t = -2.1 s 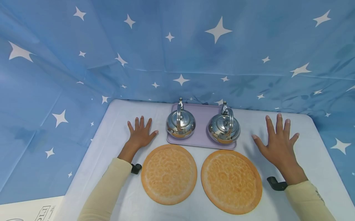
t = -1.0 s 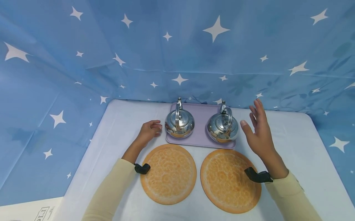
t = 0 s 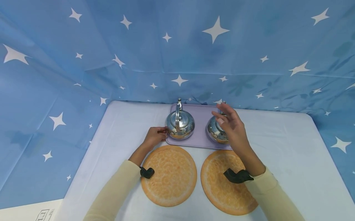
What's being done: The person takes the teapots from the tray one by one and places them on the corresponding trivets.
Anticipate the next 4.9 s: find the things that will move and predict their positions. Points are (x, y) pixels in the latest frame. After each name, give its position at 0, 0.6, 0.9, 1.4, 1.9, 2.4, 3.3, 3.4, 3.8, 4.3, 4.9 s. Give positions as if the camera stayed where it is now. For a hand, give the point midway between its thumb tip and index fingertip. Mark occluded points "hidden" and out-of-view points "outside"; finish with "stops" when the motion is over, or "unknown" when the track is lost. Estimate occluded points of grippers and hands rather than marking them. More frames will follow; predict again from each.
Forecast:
shiny steel teapot: (180, 124) (180, 124) (180, 124) (180, 124) (180, 124) (180, 124) (179, 126) (179, 127) (179, 131) (177, 144) (175, 156)
right hand: (223, 111) (210, 112) (202, 114) (191, 120) (181, 118) (177, 123) (175, 125) (175, 125) (176, 130) (174, 143) (172, 158)

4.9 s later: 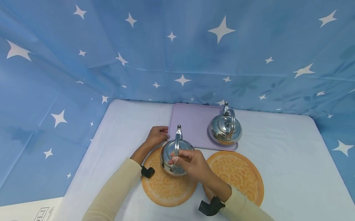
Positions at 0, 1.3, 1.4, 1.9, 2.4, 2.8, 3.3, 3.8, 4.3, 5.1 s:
shiny steel teapot: (177, 157) (172, 172) stops
right hand: (174, 158) (166, 188) (166, 188) (167, 188) (169, 182) (177, 176) (188, 164) (196, 155) (205, 148) (225, 140)

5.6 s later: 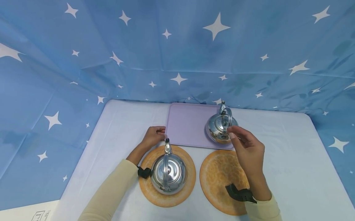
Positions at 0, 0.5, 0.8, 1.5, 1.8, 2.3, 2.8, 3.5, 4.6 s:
shiny steel teapot: (222, 127) (222, 127) (222, 127) (222, 127) (222, 127) (221, 129) (222, 129) (227, 132) (233, 145)
right hand: (235, 131) (240, 127) (242, 123) (234, 122) (231, 124) (228, 126) (230, 127) (234, 128) (242, 147)

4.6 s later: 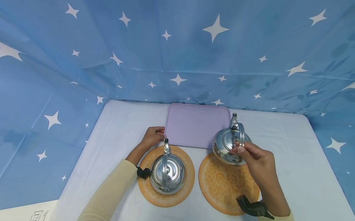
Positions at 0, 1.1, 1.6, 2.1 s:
shiny steel teapot: (232, 145) (237, 162) (236, 168) (234, 170)
right hand: (241, 148) (247, 166) (243, 171) (243, 179)

